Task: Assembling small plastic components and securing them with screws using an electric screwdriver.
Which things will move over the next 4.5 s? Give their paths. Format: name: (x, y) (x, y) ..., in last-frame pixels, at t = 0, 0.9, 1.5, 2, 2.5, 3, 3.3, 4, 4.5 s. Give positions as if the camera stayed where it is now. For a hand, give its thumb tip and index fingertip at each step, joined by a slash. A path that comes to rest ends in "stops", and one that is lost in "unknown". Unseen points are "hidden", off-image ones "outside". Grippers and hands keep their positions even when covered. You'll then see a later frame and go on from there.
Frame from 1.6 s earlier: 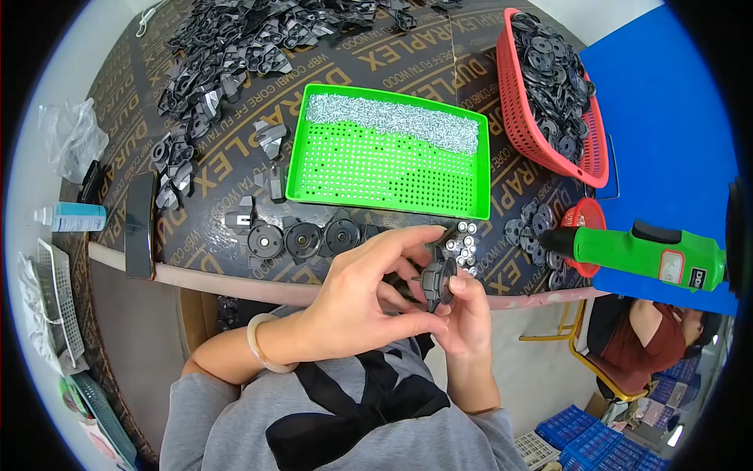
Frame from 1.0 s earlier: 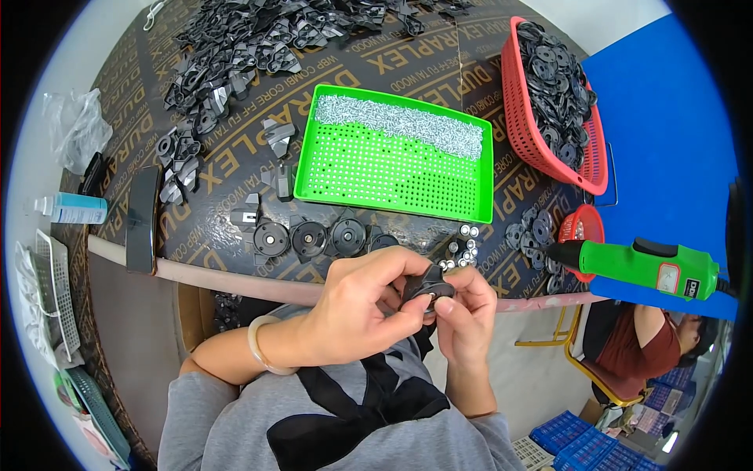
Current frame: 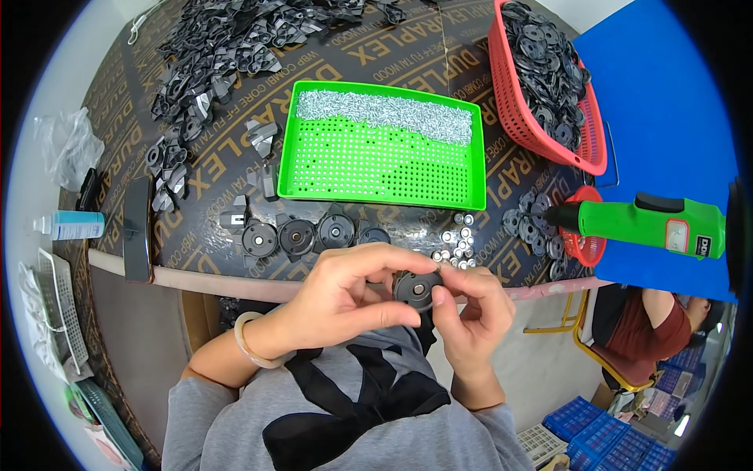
green electric screwdriver: (638, 225) (624, 228) (561, 148) (531, 126) (528, 126) (559, 222) (539, 219) (529, 209) (520, 128)
black plastic disc assembly: (416, 288) (408, 253) (388, 241) (385, 237) (381, 231) (382, 226) (385, 229) (384, 231) (374, 222)
left hand: (405, 310)/(425, 269) (409, 284)/(415, 229) (390, 269)/(391, 215) (389, 271)/(391, 210) (390, 266)/(385, 203) (390, 256)/(387, 198) (390, 257)/(388, 200) (387, 258)/(387, 200) (384, 254)/(378, 191)
right hand: (433, 288)/(444, 271) (629, 262)/(632, 173) (591, 174)/(582, 103) (478, 100)/(495, 79) (471, 100)/(492, 81) (638, 276)/(637, 176) (571, 271)/(585, 185) (539, 241)/(557, 178) (484, 98)/(503, 81)

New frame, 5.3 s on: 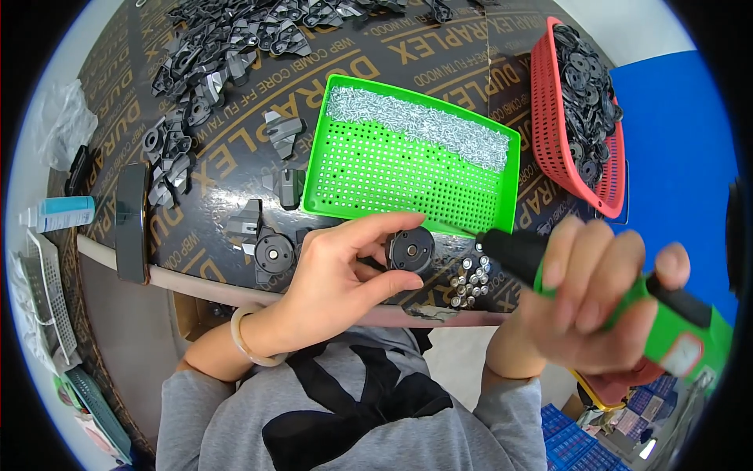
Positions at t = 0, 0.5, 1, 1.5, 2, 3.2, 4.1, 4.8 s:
green electric screwdriver: (606, 297) (582, 308) (584, 327) (582, 325) (584, 225) (564, 334) (553, 359) (605, 302)
black plastic disc assembly: (411, 250) (410, 254) (413, 258) (414, 265) (394, 240) (399, 240) (396, 263) hidden
left hand: (408, 279)/(414, 215) (404, 284)/(415, 224) (411, 288)/(422, 227) (408, 292)/(423, 235) (401, 276)/(402, 215) (395, 273)/(405, 211) (392, 290)/(405, 232) (263, 314)/(255, 304)
right hand: (646, 313)/(665, 253) (609, 356)/(637, 275) (602, 374)/(631, 295) (586, 354)/(608, 304) (575, 200)/(590, 157) (593, 391)/(628, 314) (554, 408)/(588, 335) (649, 315)/(655, 244)

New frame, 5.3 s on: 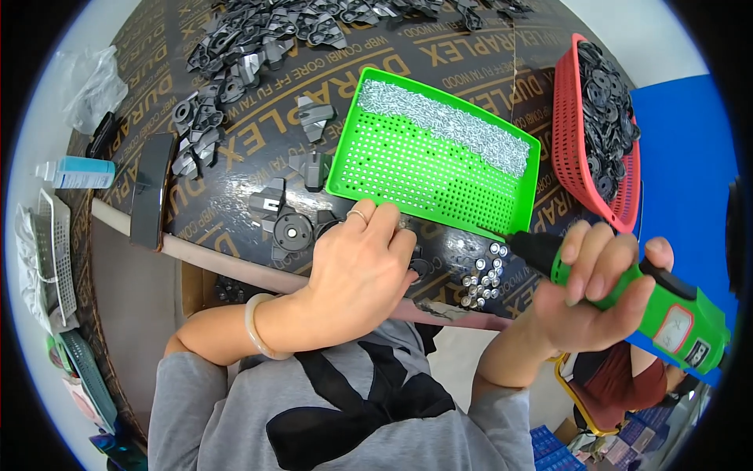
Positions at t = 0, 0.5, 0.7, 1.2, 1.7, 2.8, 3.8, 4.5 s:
green electric screwdriver: (620, 292) (595, 212) (593, 209) (613, 285) (592, 329) (592, 212) (596, 317) (583, 317)
black plastic disc assembly: (412, 261) (413, 265) (393, 250) (409, 246) (416, 253) (406, 236) (419, 242) (422, 252)
left hand: (408, 276)/(406, 248) (408, 265)/(405, 243) (386, 254)/(391, 224) (407, 279)/(421, 220) (405, 283)/(423, 229) (405, 265)/(419, 205) (412, 275)/(425, 213) (413, 283)/(432, 224)
right hand: (655, 298)/(659, 234) (565, 168)/(579, 146) (559, 164)/(571, 144) (660, 306)/(670, 237) (625, 388)/(644, 306) (562, 165)/(584, 148) (642, 358)/(676, 288) (612, 365)/(647, 282)

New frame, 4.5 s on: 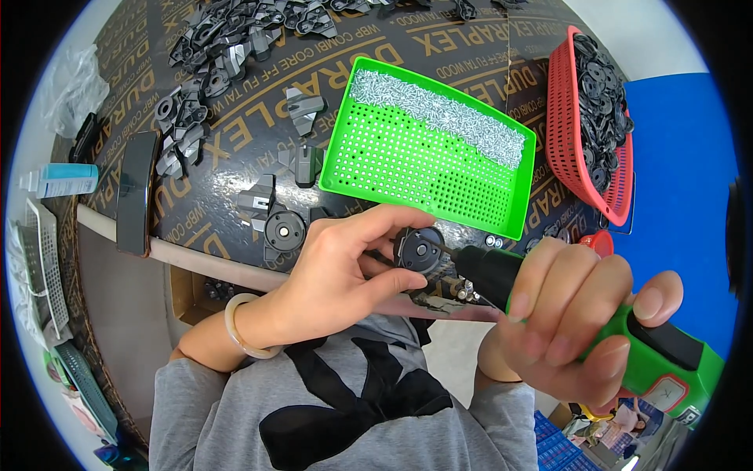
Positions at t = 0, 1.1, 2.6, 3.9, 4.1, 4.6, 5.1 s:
green electric screwdriver: (591, 320) (596, 203) (578, 340) (631, 256) (630, 258) (607, 204) (600, 201)
black plastic disc assembly: hidden hidden hidden (377, 231) (375, 232) (383, 254) (411, 283)
left hand: (411, 280)/(429, 219) (403, 272)/(417, 211) (401, 273)/(418, 216) (360, 258)/(339, 246) (370, 246)/(352, 236) (373, 264)/(376, 240) (405, 293)/(414, 257)
right hand: (618, 366)/(652, 287) (584, 164)/(597, 137) (591, 396)/(630, 322) (641, 228)/(652, 197) (635, 226)/(646, 193) (584, 157)/(595, 143) (574, 151)/(589, 140)

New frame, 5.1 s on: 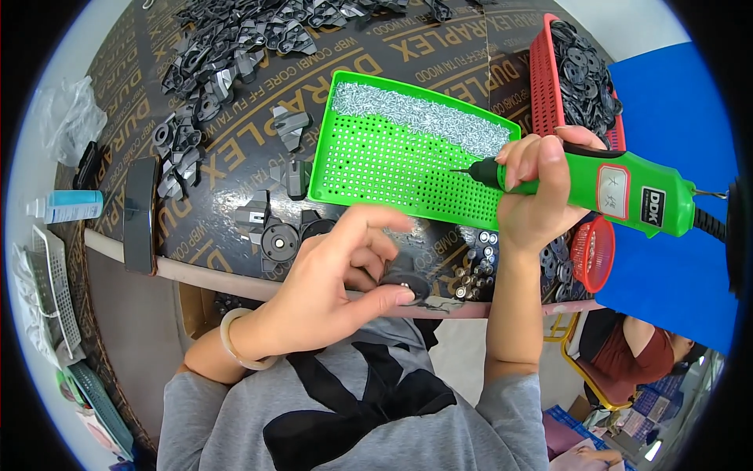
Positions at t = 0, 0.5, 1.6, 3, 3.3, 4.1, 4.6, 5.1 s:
green electric screwdriver: (585, 184) (609, 326) (587, 321) (582, 309) (578, 307) (579, 314) (580, 319) (589, 328)
black plastic disc assembly: (402, 284) (415, 260) (414, 264) (421, 258) (418, 257) (419, 263) (413, 260) (420, 272)
left hand: (398, 294)/(404, 258) (408, 287)/(420, 235) (409, 291)/(423, 239) (415, 286)/(426, 227) (414, 285)/(426, 229) (413, 283)/(431, 236) (412, 275)/(423, 231) (418, 269)/(423, 260)
right hand: (551, 136)/(567, 123) (636, 344)/(655, 288) (561, 344)/(600, 283) (597, 348)/(626, 268) (589, 347)/(618, 268) unknown

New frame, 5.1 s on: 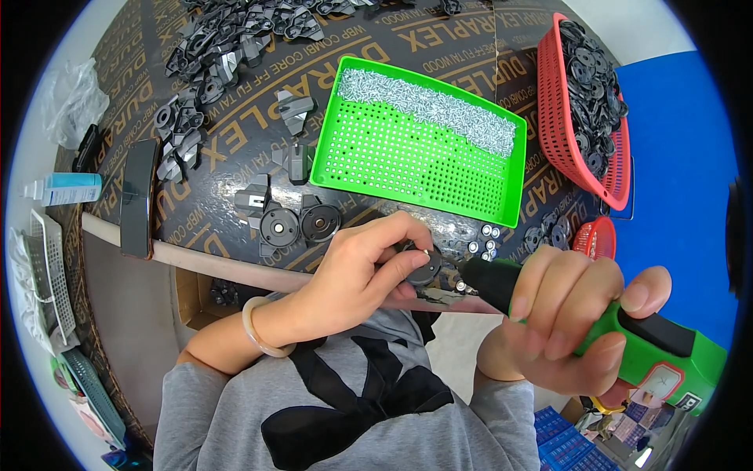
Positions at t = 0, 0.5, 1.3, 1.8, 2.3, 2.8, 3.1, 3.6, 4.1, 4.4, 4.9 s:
green electric screwdriver: (597, 324) (593, 326) (592, 327) (597, 328) (587, 319) (583, 322) (587, 314) (585, 170) (588, 183) (602, 305) (586, 344)
black plastic disc assembly: (420, 263) (414, 262) (413, 262) (410, 261) (421, 260) (424, 263) (424, 261) (420, 253) (422, 252) (416, 248) (426, 251)
left hand: (418, 260)/(423, 251) (418, 257)/(417, 251) (412, 257)/(415, 251) (415, 260)/(417, 251) (429, 281)/(434, 239) (432, 288)/(439, 243) (432, 285)/(438, 239) (427, 282)/(427, 230) (432, 279)/(430, 226) (430, 277)/(427, 224) (435, 281)/(432, 226)
right hand: (613, 367)/(641, 296) (602, 370)/(633, 295) (607, 365)/(634, 300) (611, 364)/(636, 301) (545, 333)/(607, 270) (559, 320)/(581, 285) (534, 310)/(586, 268) (546, 120)/(561, 102) (562, 133)/(575, 112) (628, 330)/(651, 263) (569, 373)/(619, 301)

